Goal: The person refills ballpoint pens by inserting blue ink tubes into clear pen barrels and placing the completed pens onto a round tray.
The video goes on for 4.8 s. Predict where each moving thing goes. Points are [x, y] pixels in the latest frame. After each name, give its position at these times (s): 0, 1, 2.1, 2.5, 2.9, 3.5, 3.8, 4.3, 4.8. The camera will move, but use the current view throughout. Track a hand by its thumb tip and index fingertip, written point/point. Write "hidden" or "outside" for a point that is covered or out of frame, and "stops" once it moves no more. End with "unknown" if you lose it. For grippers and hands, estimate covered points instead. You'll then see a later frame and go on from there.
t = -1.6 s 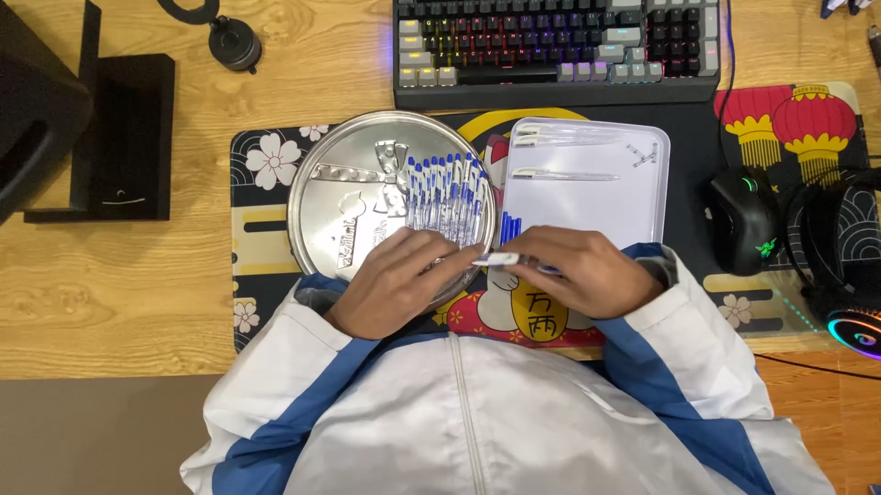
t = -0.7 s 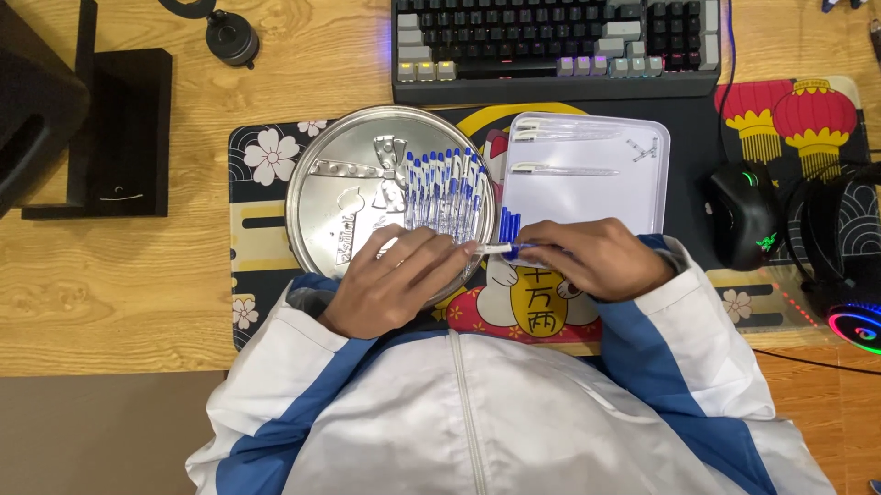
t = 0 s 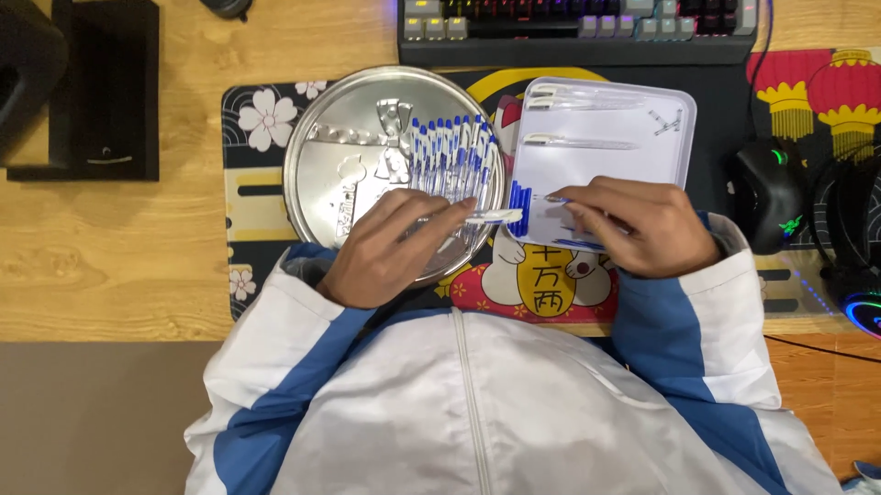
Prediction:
clear pen barrel with white clip: [479, 217] [488, 266] [483, 255] [483, 256] [481, 255] [485, 251] [489, 262] [480, 266] [488, 251]
thin blue ink tube: [562, 201] [530, 230] [600, 209] [599, 226] [593, 242] hidden hidden hidden hidden
left hand: [453, 228]/[472, 209] [497, 251]/[509, 224] [473, 237]/[485, 220] [470, 235]/[483, 221] [469, 233]/[481, 216] [473, 232]/[489, 216] [486, 244]/[500, 237] [486, 248]/[497, 240] [483, 247]/[501, 210]
right hand: [569, 208]/[553, 198] [541, 233]/[516, 222] [595, 212]/[592, 201] [602, 233]/[598, 223] [607, 242]/[599, 235] [567, 244]/[553, 214] [533, 272]/[509, 262] [500, 251]/[490, 242] [614, 138]/[614, 130]

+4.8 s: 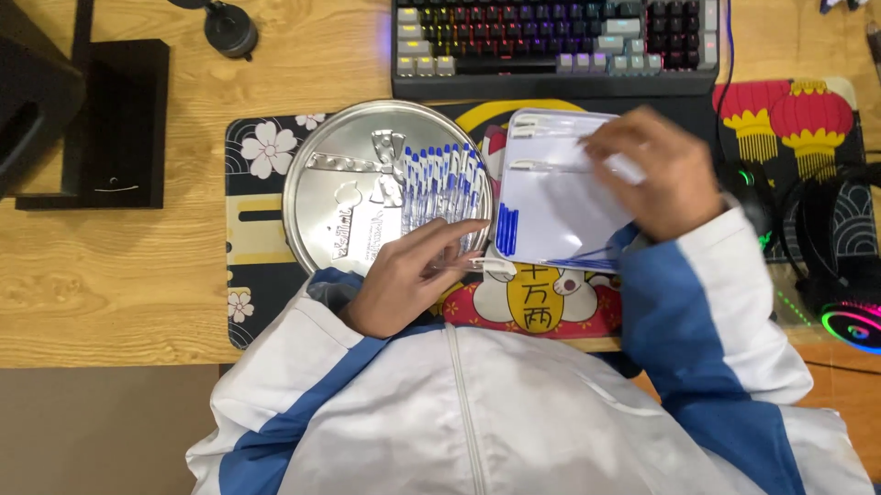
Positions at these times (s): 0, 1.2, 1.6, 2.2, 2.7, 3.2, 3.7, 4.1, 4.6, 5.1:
clear pen barrel with white clip: [475, 264] [473, 275] [476, 277] [471, 240] [497, 238] [529, 200] [527, 199] [524, 185] [524, 173] [524, 154]
clear pen barrel with white clip: [559, 166] [559, 166] [550, 138] stops
left hand: [471, 261]/[487, 225] [467, 264]/[488, 244] [467, 269]/[489, 246] [459, 255]/[475, 229] [469, 260]/[483, 234] [464, 258]/[479, 243] [469, 262]/[479, 249] [466, 266]/[478, 252] stops
right hand: [590, 158]/[589, 151] [524, 214]/[520, 208] [524, 190]/[519, 179] [505, 233]/[486, 215] [507, 241]/[498, 227] [518, 205]/[505, 189] [523, 204]/[518, 192] [519, 184]/[515, 180] stops

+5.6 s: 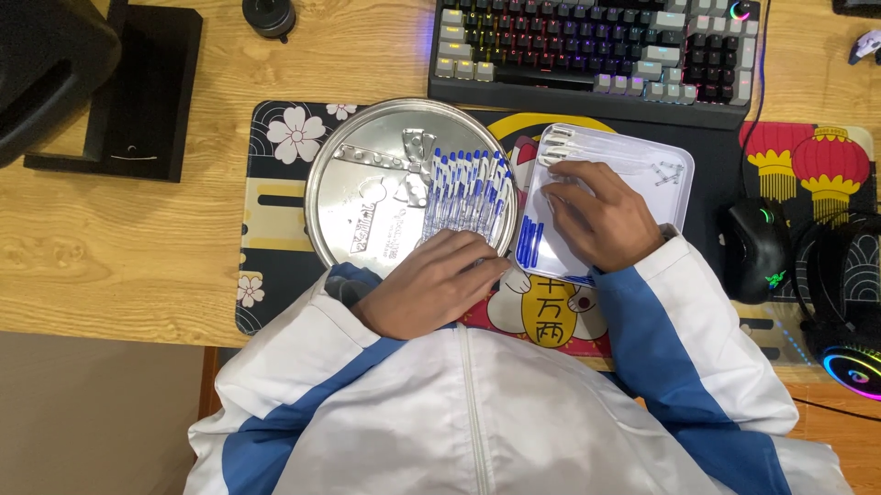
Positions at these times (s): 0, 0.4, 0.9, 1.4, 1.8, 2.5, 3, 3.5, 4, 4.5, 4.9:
clear pen barrel with white clip: [559, 165] [589, 166] stops
clear ballpoint pen with white clip: hidden [436, 192] [436, 192] [435, 192] [419, 179] [419, 187] [420, 191] [423, 187] [424, 188] stops
left hand: [496, 276]/[505, 270] [490, 267]/[502, 260] [462, 233]/[469, 219] [459, 227]/[463, 215] [442, 218]/[443, 195] [414, 210]/[406, 177] [414, 208]/[403, 177] [417, 204]/[408, 171] [415, 211]/[410, 172] [419, 207]/[414, 176] [424, 208]/[419, 177]
right hand: [553, 196]/[549, 190] [550, 201]/[543, 196] [546, 247]/[544, 226] [538, 258]/[537, 233] [534, 257]/[536, 235] [536, 248]/[540, 234] [537, 243]/[538, 232] [536, 242]/[539, 231] [535, 244]/[535, 229] [538, 250]/[535, 229] [537, 253]/[531, 224]

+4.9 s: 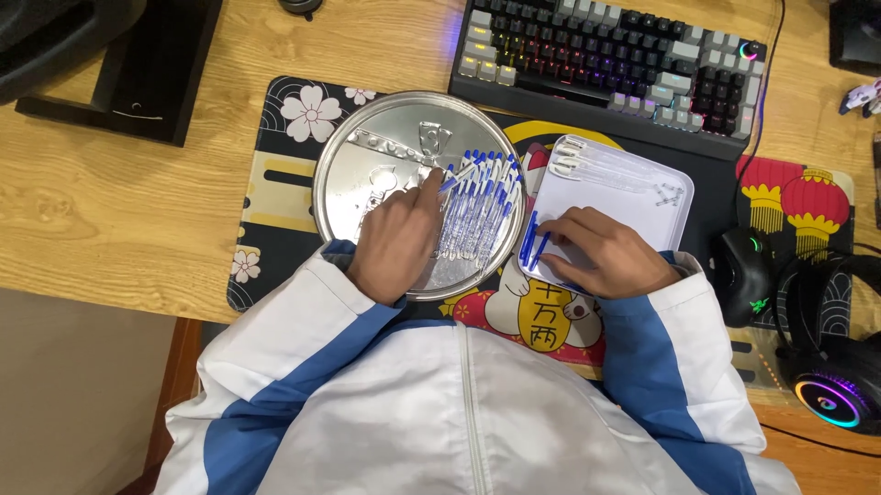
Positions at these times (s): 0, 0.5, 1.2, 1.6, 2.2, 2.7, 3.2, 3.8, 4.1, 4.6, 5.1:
clear ballpoint pen with white clip: [446, 187] [449, 189] [450, 190] [451, 190] [452, 191] [451, 192] [452, 193] [453, 195] [453, 197] [460, 193] [466, 191]
left hand: [438, 203]/[436, 172] [443, 204]/[438, 173] [444, 206]/[441, 176] [446, 208]/[441, 178] [446, 206]/[441, 177] [447, 207]/[442, 180] [448, 206]/[441, 179] [444, 208]/[440, 181] [450, 209]/[441, 181] [458, 209]/[459, 185] [458, 206]/[465, 185]

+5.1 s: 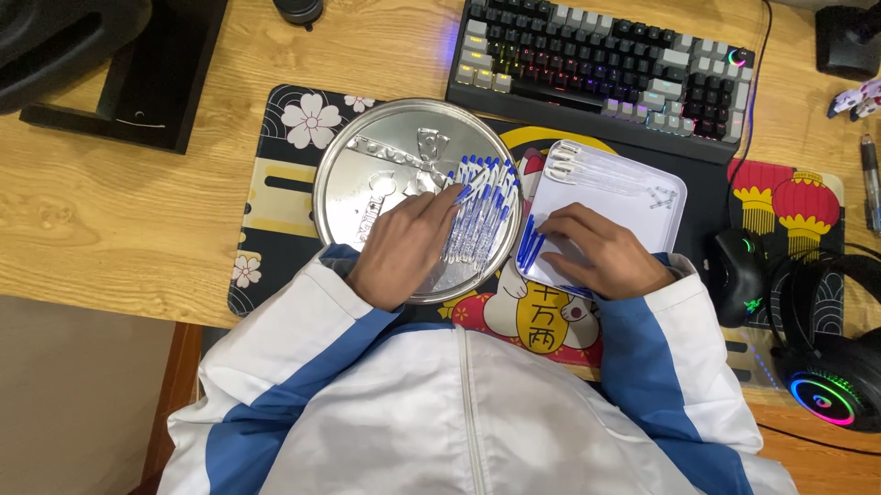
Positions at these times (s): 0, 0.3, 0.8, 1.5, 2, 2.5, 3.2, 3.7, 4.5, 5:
clear ballpoint pen with white clip: [463, 195] [478, 204] [496, 227] [496, 218] [510, 224] [524, 256] [505, 234] stops
blue pen plunger: hidden [519, 182] [539, 208] [528, 193] [533, 189] [555, 252] [597, 211] [551, 251] [538, 254] [539, 258]
left hand: [455, 210]/[461, 189] [467, 216]/[485, 193] [483, 234]/[505, 211] [480, 233]/[505, 198] [496, 247]/[522, 197] [496, 258]/[536, 241] [465, 239]/[507, 228] [483, 248]/[517, 225] stops
right hand: [547, 254]/[543, 231] [541, 242]/[531, 230] [510, 273]/[498, 274] [489, 280]/[490, 279] [502, 282]/[505, 295] [558, 230]/[559, 276] [622, 211]/[613, 212] [558, 269]/[568, 275] [555, 265]/[554, 217] [548, 267]/[546, 234]

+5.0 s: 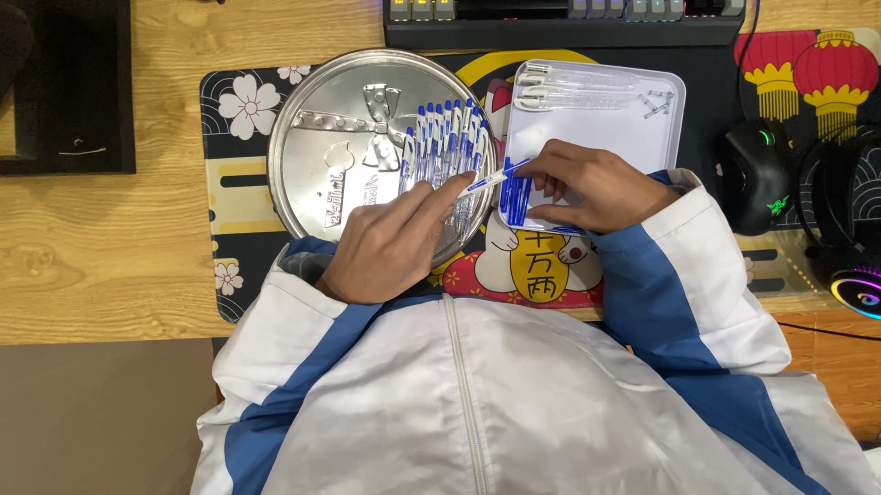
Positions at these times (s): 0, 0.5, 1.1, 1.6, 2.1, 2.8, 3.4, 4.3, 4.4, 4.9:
clear ballpoint pen with white clip: [469, 188] [472, 190] [473, 193] [474, 194] [476, 197] [462, 180] [456, 183] [447, 177] [448, 179] [464, 188]
thin blue ink tube: [518, 165] [519, 168] [520, 168] [519, 170] [522, 179] [573, 149] [607, 169] [598, 224] stops
left hand: [444, 206]/[473, 172] [445, 210]/[477, 177] [448, 209]/[475, 181] [448, 212]/[476, 184] [450, 211]/[479, 183] [433, 190]/[452, 165] [431, 188]/[456, 162] [435, 186]/[452, 157] [435, 186]/[452, 157] [438, 195]/[466, 170]
right hand: [533, 210]/[525, 173] [529, 208]/[523, 168] [529, 210]/[522, 171] [525, 212]/[520, 177] [533, 194]/[519, 163] [629, 149]/[633, 139] [654, 174]/[658, 139] [630, 222]/[615, 217] [625, 229]/[616, 222] [596, 203]/[589, 177]

